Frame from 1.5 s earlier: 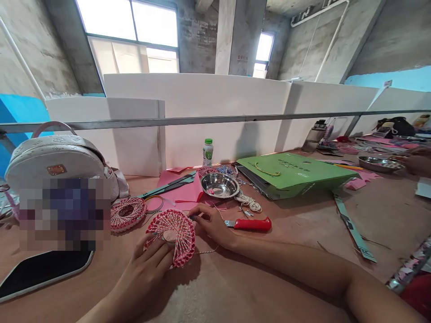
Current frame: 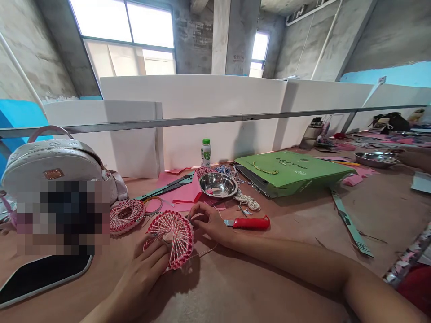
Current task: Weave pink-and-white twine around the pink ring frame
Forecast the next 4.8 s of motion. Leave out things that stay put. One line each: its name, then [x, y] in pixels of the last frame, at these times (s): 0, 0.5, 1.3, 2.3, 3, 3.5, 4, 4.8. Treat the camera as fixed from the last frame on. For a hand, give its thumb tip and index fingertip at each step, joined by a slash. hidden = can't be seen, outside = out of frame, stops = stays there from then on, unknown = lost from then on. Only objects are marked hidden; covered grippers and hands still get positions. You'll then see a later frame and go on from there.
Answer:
pink-and-white twine strand: [209, 250] [209, 251] [209, 250] [209, 250] [209, 251] [209, 251] [210, 250] [188, 279]
left hand: [167, 265]/[181, 260] [167, 266]/[183, 258] [169, 265]/[185, 260] [171, 261]/[183, 255] [172, 265]/[184, 259] [175, 264]/[189, 255] [172, 263]/[186, 256] [171, 256]/[172, 260]
right hand: [189, 224]/[193, 218] [187, 225]/[187, 222] [187, 223]/[188, 220] [188, 224]/[187, 218] [194, 225]/[182, 217] [189, 225]/[182, 219] [190, 222]/[187, 224] [184, 322]/[169, 318]

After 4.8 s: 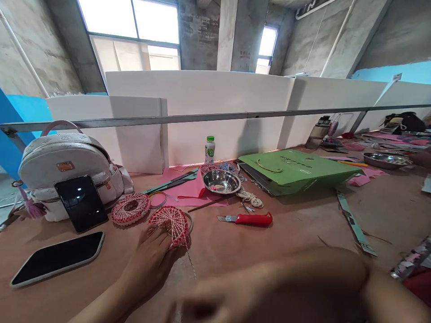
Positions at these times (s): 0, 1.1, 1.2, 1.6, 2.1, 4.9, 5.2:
pink woven ring frame: [168, 226] [170, 228] [171, 228] [172, 228] [169, 228] [172, 226] [177, 234]
pink-and-white twine strand: [193, 267] [194, 317] [195, 322] outside [198, 322] [197, 225] [208, 207]
left hand: [176, 247]/[176, 251] [176, 245]/[177, 249] [179, 244]/[175, 248] [178, 248]/[179, 243] [180, 246]/[177, 248] [168, 247]/[173, 250] [172, 256]/[177, 260]

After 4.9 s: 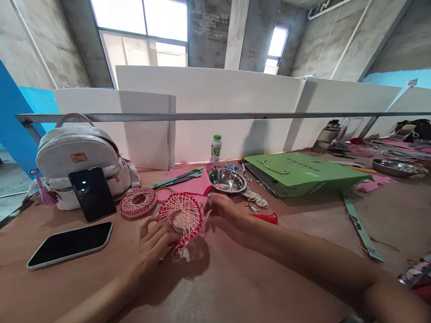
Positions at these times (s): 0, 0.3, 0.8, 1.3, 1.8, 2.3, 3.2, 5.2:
pink woven ring frame: [181, 220] [186, 228] [183, 226] [184, 227] [184, 227] [185, 228] [187, 229] [179, 225]
pink-and-white twine strand: [204, 221] [214, 204] [219, 208] [228, 221] [221, 219] [211, 201] [209, 211] hidden
left hand: [177, 240]/[182, 243] [181, 248]/[185, 253] [178, 245]/[184, 250] [181, 246]/[185, 249] [180, 247]/[186, 251] [181, 250]/[186, 251] [183, 253]/[187, 253] [184, 243]/[185, 247]
right hand: [208, 203]/[206, 208] [226, 175]/[228, 176] [215, 184]/[222, 201] [222, 209]/[221, 211] [217, 207]/[209, 205] [215, 193]/[214, 189] [206, 206]/[203, 204] unknown

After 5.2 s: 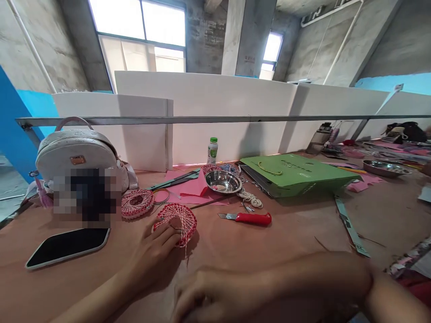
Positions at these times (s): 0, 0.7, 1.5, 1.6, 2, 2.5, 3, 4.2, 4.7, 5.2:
pink woven ring frame: [175, 224] [173, 225] [172, 223] [173, 218] [172, 216] [172, 217] [170, 216] [179, 227] [176, 223] [175, 222]
pink-and-white twine strand: hidden hidden [184, 260] [181, 267] [162, 264] [165, 262] [165, 253] [178, 265] [198, 216] [199, 209]
left hand: [179, 241]/[181, 245] [185, 241]/[180, 243] [176, 235]/[177, 240] [172, 233]/[175, 236] [173, 232]/[172, 238] [171, 233]/[172, 239] [173, 232]/[170, 238] [181, 249]/[183, 248] [177, 241]/[179, 244] [179, 243]/[181, 244]

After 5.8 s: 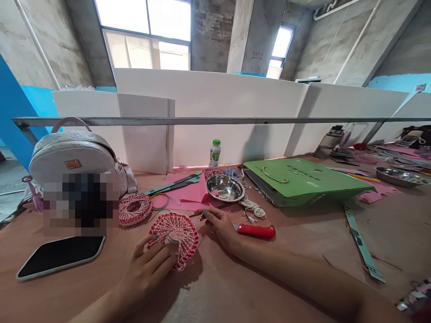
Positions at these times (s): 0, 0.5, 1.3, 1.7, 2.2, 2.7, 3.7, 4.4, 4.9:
pink woven ring frame: [173, 239] [175, 240] [176, 241] [178, 241] [180, 244] [180, 242] [179, 240] [176, 238] [176, 239]
pink-and-white twine strand: [201, 224] [204, 239] [199, 234] [200, 234] [198, 226] [196, 223] [196, 222] [192, 222] [191, 216]
left hand: [174, 266]/[179, 262] [176, 266]/[181, 260] [176, 268]/[181, 265] [175, 269]/[183, 261] [178, 270]/[184, 263] [181, 270]/[184, 263] [181, 267]/[181, 265] [180, 258]/[182, 255] [178, 260]/[179, 263]
right hand: [203, 212]/[198, 213] [200, 219]/[196, 211] [196, 233]/[183, 235] [196, 235]/[183, 237] [195, 223]/[188, 222] [194, 224]/[190, 219] [197, 221]/[197, 220] [194, 225]/[189, 223] [192, 203]/[187, 210]

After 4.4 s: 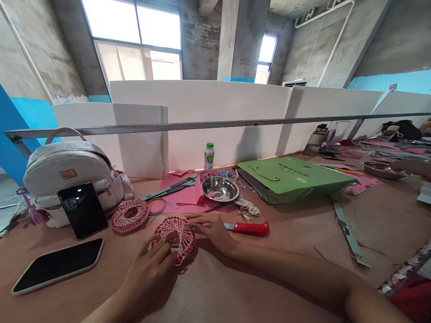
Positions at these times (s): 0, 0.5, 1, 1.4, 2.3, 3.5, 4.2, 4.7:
pink woven ring frame: [173, 240] [173, 241] [183, 252] [180, 256] [186, 266] stops
pink-and-white twine strand: [189, 223] [186, 217] [190, 221] [193, 222] [169, 217] [165, 218] stops
left hand: [178, 258]/[180, 256] [177, 261]/[178, 264] [184, 236]/[187, 232] [191, 227]/[193, 230] [194, 229]/[188, 233] [191, 228]/[190, 232] [190, 228]/[191, 233] [189, 230]/[186, 234]
right hand: [191, 225]/[186, 224] [187, 204]/[183, 211] [196, 205]/[194, 214] [198, 215]/[196, 215] [192, 227]/[184, 225] [191, 230]/[191, 229] stops

